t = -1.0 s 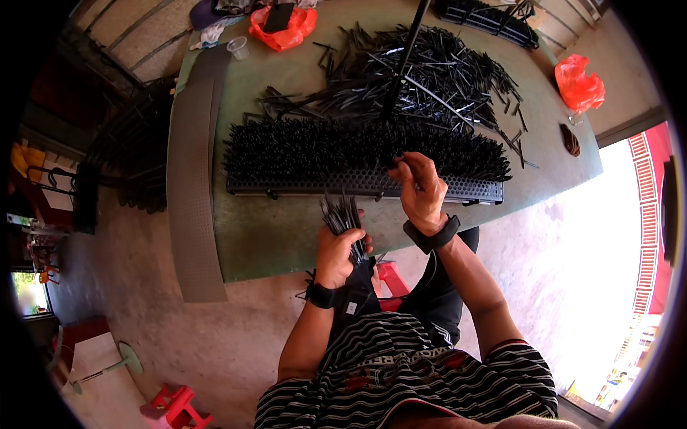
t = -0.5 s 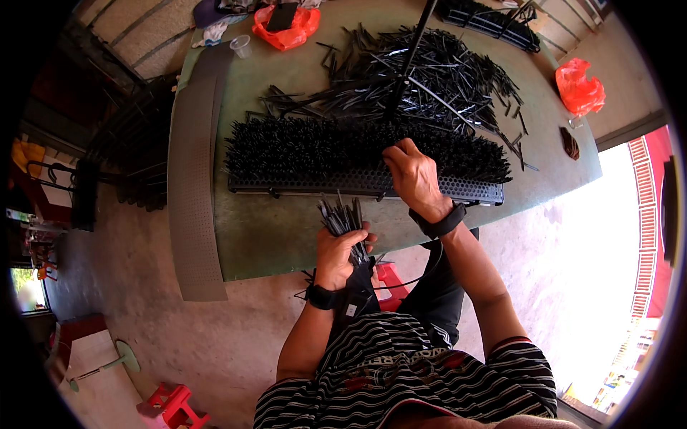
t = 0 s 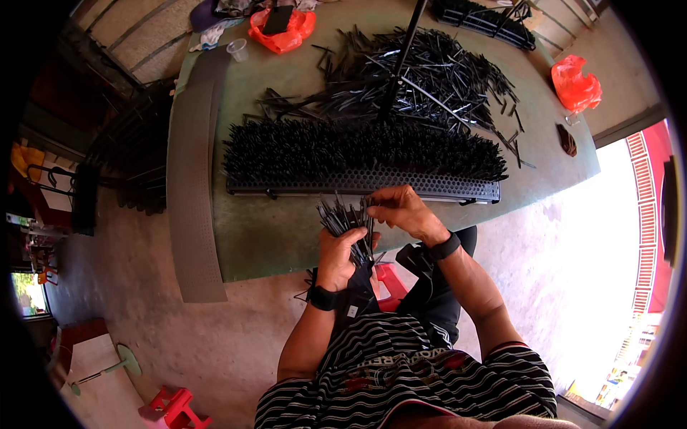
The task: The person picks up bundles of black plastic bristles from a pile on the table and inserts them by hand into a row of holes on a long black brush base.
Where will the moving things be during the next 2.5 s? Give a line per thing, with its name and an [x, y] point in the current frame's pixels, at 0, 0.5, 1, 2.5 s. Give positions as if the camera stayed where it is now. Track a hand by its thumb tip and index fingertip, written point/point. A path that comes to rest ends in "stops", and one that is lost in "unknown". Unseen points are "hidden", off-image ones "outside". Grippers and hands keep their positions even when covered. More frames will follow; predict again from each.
left hand: [365, 230]/[364, 220] [357, 227]/[354, 218] [350, 231]/[352, 220] [368, 227]/[363, 217]

